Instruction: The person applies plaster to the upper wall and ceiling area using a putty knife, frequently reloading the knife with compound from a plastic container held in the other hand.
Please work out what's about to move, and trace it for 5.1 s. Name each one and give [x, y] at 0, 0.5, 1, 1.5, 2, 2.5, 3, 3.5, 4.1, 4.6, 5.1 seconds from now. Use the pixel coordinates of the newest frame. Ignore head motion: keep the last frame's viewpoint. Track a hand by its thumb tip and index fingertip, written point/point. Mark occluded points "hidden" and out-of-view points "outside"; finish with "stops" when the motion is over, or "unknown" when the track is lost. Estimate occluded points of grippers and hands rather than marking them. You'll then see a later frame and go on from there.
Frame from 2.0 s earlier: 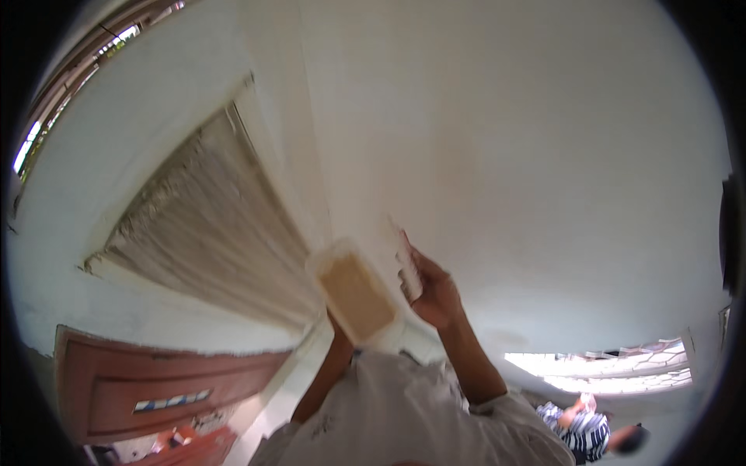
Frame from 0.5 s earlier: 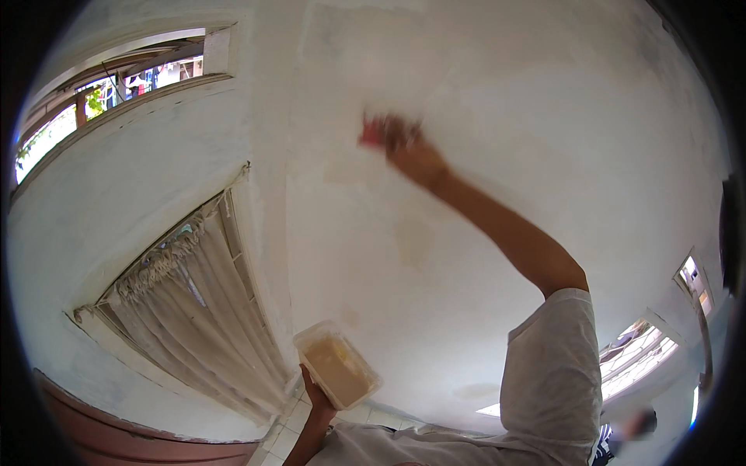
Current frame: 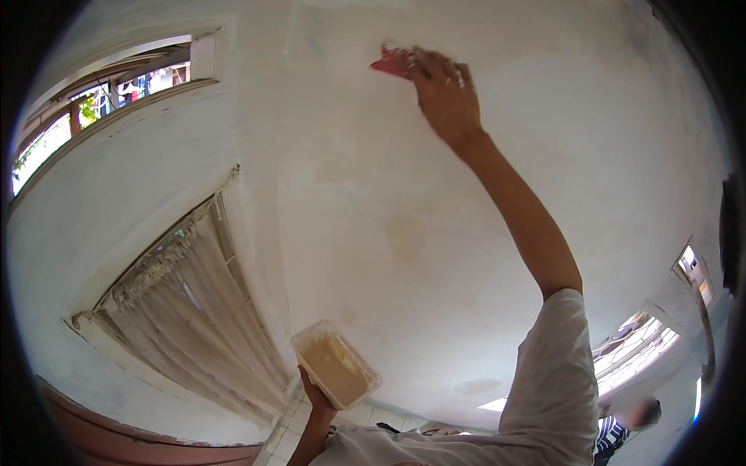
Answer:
translucent plastic container of plaster: [336, 365] [343, 365] [347, 362] [332, 359] [323, 360] [323, 357] [331, 349] [300, 342] [355, 374] [364, 394] [359, 395]
red putty knife: [394, 62] [362, 201] [383, 223] [361, 16] [296, 133] [330, 209] [401, 47] [364, 292] [373, 376] [406, 373] [410, 352]
left hand: [299, 368]/[322, 353] [306, 364]/[329, 350] [312, 361]/[336, 348] [297, 364]/[321, 348] [287, 367]/[310, 350] [287, 362]/[313, 347] [296, 349]/[322, 335] [266, 327]/[294, 320] [320, 377]/[340, 363] [329, 390]/[351, 376] [328, 397]/[346, 381]
right hand: [422, 95]/[403, 71] [394, 206]/[377, 191] [400, 231]/[388, 214] [387, 37]/[377, 20] [326, 136]/[296, 134] [345, 214]/[336, 201] [422, 73]/[398, 53] [381, 287]/[376, 293] [381, 382]/[381, 373] [424, 369]/[412, 363] [427, 353]/[414, 342]

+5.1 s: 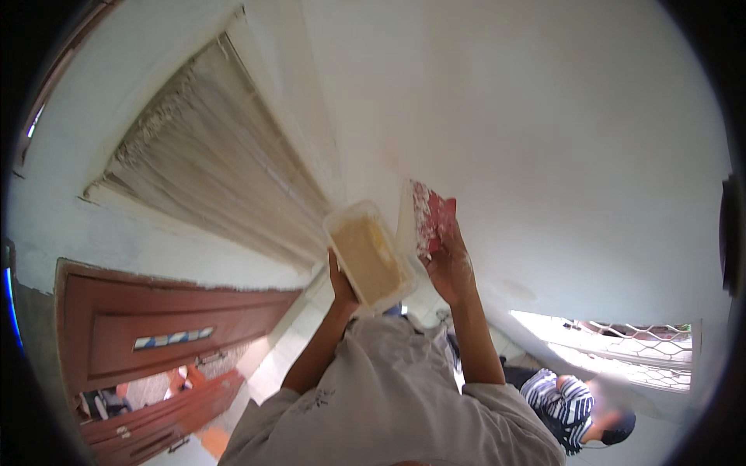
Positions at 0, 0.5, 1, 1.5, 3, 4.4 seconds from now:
translucent plastic container of plaster: [369, 255] [350, 234] [346, 236] [346, 230] [358, 216] [368, 219]
red putty knife: [428, 219] outside [397, 14] hidden hidden outside
left hand: [334, 249]/[360, 235] [308, 239]/[339, 221] [305, 238]/[337, 223] [306, 228]/[337, 214] [319, 213]/[350, 201] [326, 215]/[361, 201]
right hand: [446, 227]/[439, 208] outside [411, 25]/[400, 4] unknown

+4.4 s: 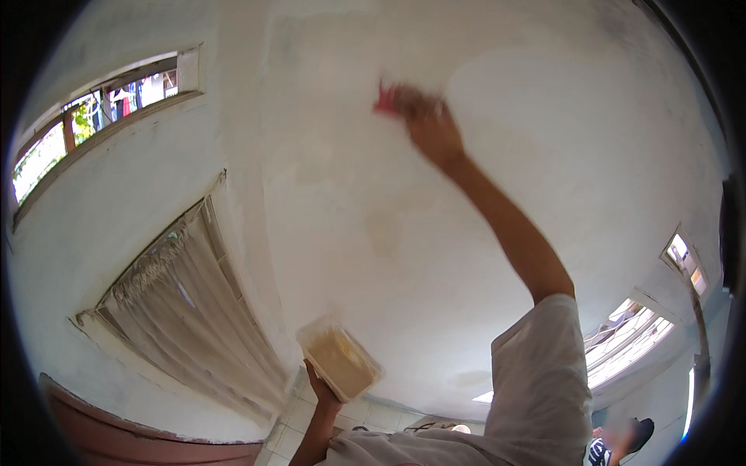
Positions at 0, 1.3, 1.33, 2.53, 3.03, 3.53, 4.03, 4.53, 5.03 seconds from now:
translucent plastic container of plaster: [339, 359] [316, 385] [320, 385] [324, 370] [324, 369] [325, 365] [327, 363] [323, 360] [314, 363]
red putty knife: [392, 99] [358, 365] [361, 364] [405, 42] [382, 115] [385, 206] [398, 36] [336, 127] [356, 233]
left hand: [304, 362]/[328, 346] [289, 386]/[305, 372] [291, 385]/[308, 372] [302, 373]/[315, 359] [297, 370]/[315, 357] [299, 370]/[316, 356] [297, 367]/[316, 352] [293, 363]/[312, 348] [288, 368]/[304, 351]
right hand: [411, 117]/[401, 96] [373, 357]/[367, 347] [377, 356]/[368, 347] [429, 70]/[414, 47] [411, 134]/[379, 114] [401, 216]/[389, 196] [423, 61]/[405, 42] [368, 136]/[334, 123] [369, 238]/[358, 223]

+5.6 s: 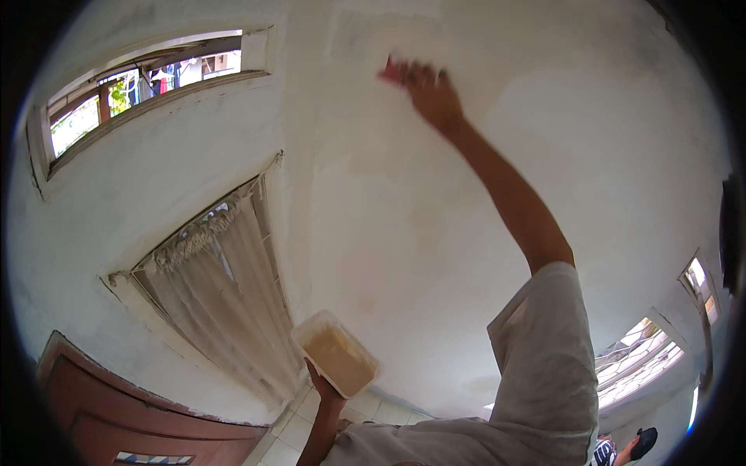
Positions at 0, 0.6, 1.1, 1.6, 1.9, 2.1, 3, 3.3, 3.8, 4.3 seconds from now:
translucent plastic container of plaster: [336, 354] [331, 365] [361, 371] [366, 369] [370, 370] [385, 365] [390, 346] [364, 350] [339, 368] [343, 367]
red putty knife: [395, 71] [381, 328] [368, 372] [377, 368] [397, 364] [427, 348] [448, 314] [400, 231] [372, 275] [386, 225]
left hand: [304, 360]/[326, 343] [294, 368]/[318, 355] [324, 374]/[349, 363] [329, 373]/[355, 365] [342, 368]/[365, 355] [356, 362]/[378, 350] [356, 346]/[381, 334] [330, 356]/[352, 343] [307, 375]/[326, 360] [308, 372]/[330, 359]
right hand: [417, 89]/[409, 69] [397, 324]/[393, 326] [376, 385]/[365, 360] [388, 384]/[378, 360] [407, 366]/[405, 356] [442, 347]/[435, 339] [458, 318]/[453, 305] [410, 247]/[404, 226] [373, 280]/[369, 267] [391, 236]/[385, 219]

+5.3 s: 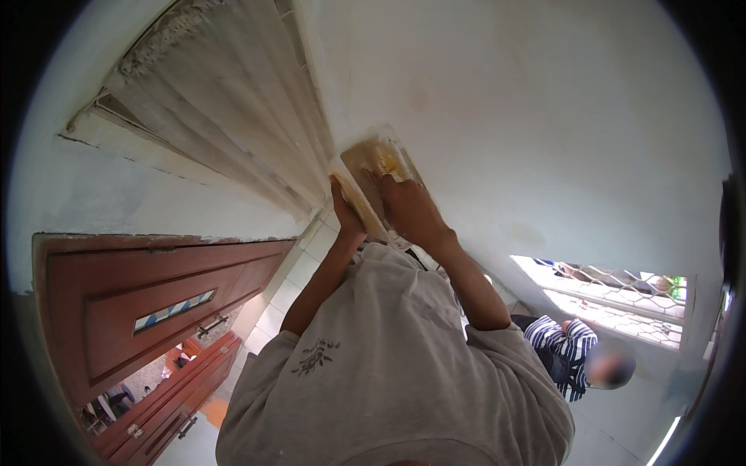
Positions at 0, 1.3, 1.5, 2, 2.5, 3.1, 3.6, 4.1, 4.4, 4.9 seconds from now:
translucent plastic container of plaster: [378, 177] [357, 169] [357, 162] [364, 155] [364, 156] [350, 167] [361, 159] [353, 160] [347, 160] [356, 157]
red putty knife: [380, 184] [405, 20] outside [454, 31] [530, 38] outside [446, 19] [565, 31] [418, 2] [541, 51]
left hand: [329, 179]/[360, 162] [328, 170]/[345, 152] [327, 166]/[349, 148] [331, 159]/[355, 143] [325, 160]/[353, 147] [311, 171]/[335, 155] [322, 161]/[348, 149] [313, 164]/[341, 148] [308, 167]/[332, 150] [318, 159]/[347, 147]
right hand: [387, 201]/[386, 184] [424, 22]/[413, 12] outside [471, 42]/[460, 25] [538, 52]/[550, 48] outside [464, 29]/[460, 16] [566, 45]/[564, 24] [439, 9]/outside [544, 70]/[555, 66]

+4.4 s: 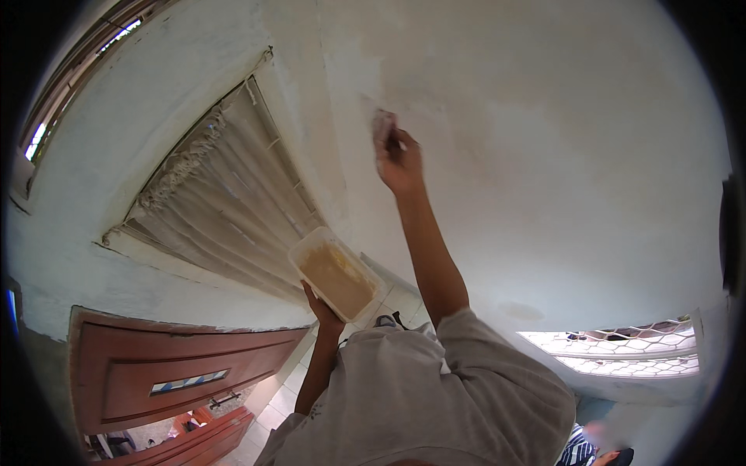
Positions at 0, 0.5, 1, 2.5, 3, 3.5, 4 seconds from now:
translucent plastic container of plaster: [337, 275] [346, 271] [330, 275] [343, 275] [343, 276] [331, 278] [319, 281]
red putty knife: [382, 125] [500, 150] [409, 82] [378, 239] [381, 229] [391, 204] [402, 126]
left hand: [303, 283]/[324, 264] [312, 275]/[338, 261] [300, 282]/[319, 264] [309, 279]/[333, 266] [306, 280]/[329, 266] [299, 284]/[319, 266] [289, 292]/[305, 272]
right hand: [402, 129]/[394, 116] [504, 169]/[515, 162] [419, 93]/[419, 79] [390, 269]/[382, 235] [399, 244]/[399, 219] [400, 217]/[396, 217] [398, 153]/[396, 143]

